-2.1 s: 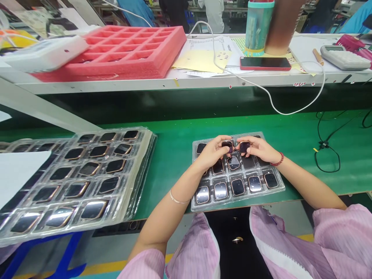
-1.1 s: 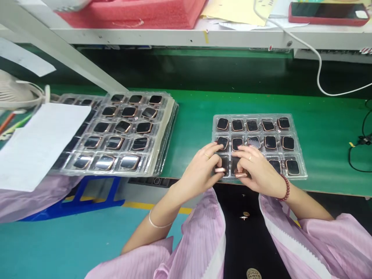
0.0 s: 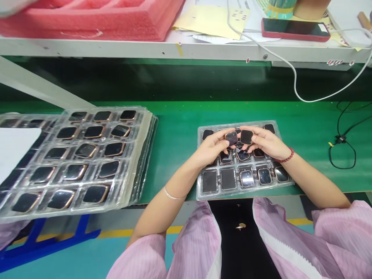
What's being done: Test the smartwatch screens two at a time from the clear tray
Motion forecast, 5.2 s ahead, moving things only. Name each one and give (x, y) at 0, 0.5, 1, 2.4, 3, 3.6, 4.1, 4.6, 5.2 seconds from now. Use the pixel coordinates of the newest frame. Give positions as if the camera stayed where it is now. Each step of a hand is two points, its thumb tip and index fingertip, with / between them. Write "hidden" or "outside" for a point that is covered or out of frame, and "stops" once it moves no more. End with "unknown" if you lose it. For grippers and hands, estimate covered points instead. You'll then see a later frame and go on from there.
left hand: (233, 143)/(237, 131) (234, 139)/(238, 132) (232, 141)/(237, 135) (236, 142)/(240, 138) (234, 143)/(237, 136) (235, 144)/(236, 132) (232, 134)/(237, 134) (234, 145)/(238, 133) (233, 143)/(239, 138)
right hand: (248, 137)/(239, 129) (249, 139)/(243, 131) (249, 144)/(243, 134) (245, 144)/(242, 138) (247, 142)/(241, 134) (248, 146)/(240, 137) (248, 139)/(242, 138) (249, 145)/(242, 135) (248, 143)/(242, 138)

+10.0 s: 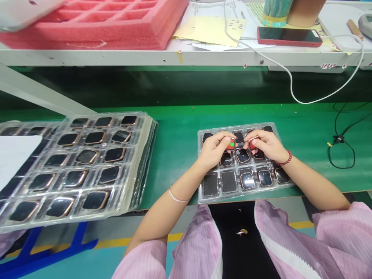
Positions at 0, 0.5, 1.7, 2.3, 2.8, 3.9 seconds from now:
rose-gold smartwatch: (231, 143) (230, 140) (229, 142) (227, 141) (229, 139) (229, 136)
rose-gold smartwatch: (253, 143) (254, 142) (254, 143) (250, 138) (253, 141) (252, 135)
left hand: (234, 137)/(235, 140) (231, 136)/(234, 132) (235, 138)/(234, 137) (234, 145)/(234, 135) (231, 148)/(234, 133) (237, 146)/(232, 126)
right hand: (248, 142)/(244, 142) (247, 143)/(245, 141) (246, 147)/(245, 142) (249, 146)/(243, 133) (247, 147)/(244, 136) (247, 145)/(244, 123)

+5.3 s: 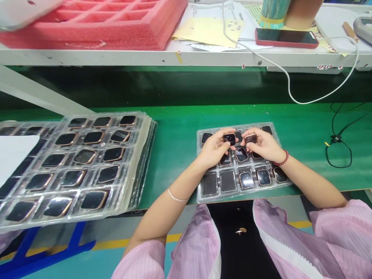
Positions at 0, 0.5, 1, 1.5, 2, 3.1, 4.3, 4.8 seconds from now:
rose-gold smartwatch: (229, 139) (230, 141) (230, 141) (230, 143) (230, 140) (251, 274) (228, 137) (219, 153)
rose-gold smartwatch: (251, 139) (251, 140) (250, 141) (250, 141) (250, 140) (251, 135) (247, 134) (273, 141)
left hand: (233, 145)/(235, 130) (234, 145)/(236, 133) (233, 146)/(236, 134) (235, 144)/(236, 137) (233, 145)/(236, 133) outside (232, 145)/(234, 130) (218, 176)/(224, 141)
right hand: (244, 147)/(242, 137) (245, 147)/(243, 138) (245, 146)/(242, 138) (246, 143)/(241, 137) (246, 146)/(241, 137) (256, 130)/(244, 127) (245, 142)/(238, 129) (284, 162)/(264, 129)

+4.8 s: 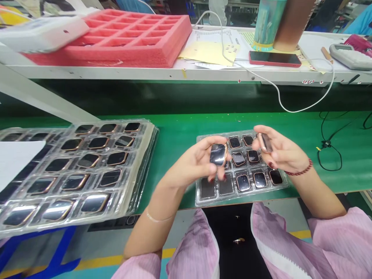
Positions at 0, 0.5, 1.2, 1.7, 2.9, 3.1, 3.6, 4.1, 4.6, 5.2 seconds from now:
rose-gold smartwatch: (218, 154) (180, 182) (224, 142) (224, 141) (232, 143) (229, 143) (227, 139) (223, 151) (216, 166) (208, 185)
rose-gold smartwatch: (265, 143) (319, 175) (244, 138) (245, 139) (242, 142) (240, 143) (242, 138) (242, 146) (226, 184) (226, 184)
rose-gold smartwatch: (243, 182) (243, 182) (243, 182) (243, 182) (243, 182) (243, 182) (243, 182) (243, 182) (243, 182) (239, 159)
rose-gold smartwatch: (260, 180) (260, 180) (260, 180) (260, 180) (260, 180) (260, 180) (260, 180) (260, 180) (256, 169) (252, 156)
left hand: (217, 173)/(223, 145) (197, 165)/(209, 125) (230, 146)/(230, 138) (227, 147)/(229, 134) (235, 147)/(234, 134) (235, 147)/(233, 134) (230, 143)/(230, 132) (225, 154)/(227, 152) (221, 175)/(220, 177) (241, 159)/(241, 155)
right hand: (274, 160)/(257, 133) (276, 164)/(254, 138) (242, 143)/(236, 133) (243, 146)/(237, 132) (242, 146)/(235, 137) (242, 146)/(234, 137) (241, 142)/(235, 132) (242, 148)/(237, 148) (237, 177)/(241, 179) (250, 158)/(253, 152)

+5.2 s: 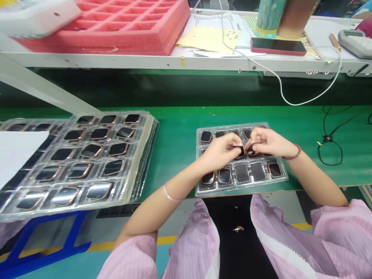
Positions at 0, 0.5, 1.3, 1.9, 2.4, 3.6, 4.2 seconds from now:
rose-gold smartwatch: (238, 152) (228, 129) (227, 132) stops
rose-gold smartwatch: (251, 149) (244, 127) (244, 129) (244, 132) stops
left hand: (240, 152)/(240, 148) (226, 126)/(230, 121) (230, 131)/(232, 124) (232, 134)/(230, 128) (232, 135)/(231, 129) (231, 136)/(231, 132) (226, 137)/(230, 129)
right hand: (249, 151)/(252, 145) (248, 127)/(240, 118) (247, 130)/(240, 122) (241, 134)/(236, 127) (242, 137)/(237, 130) (240, 135)/(237, 134) (241, 140)/(237, 133)

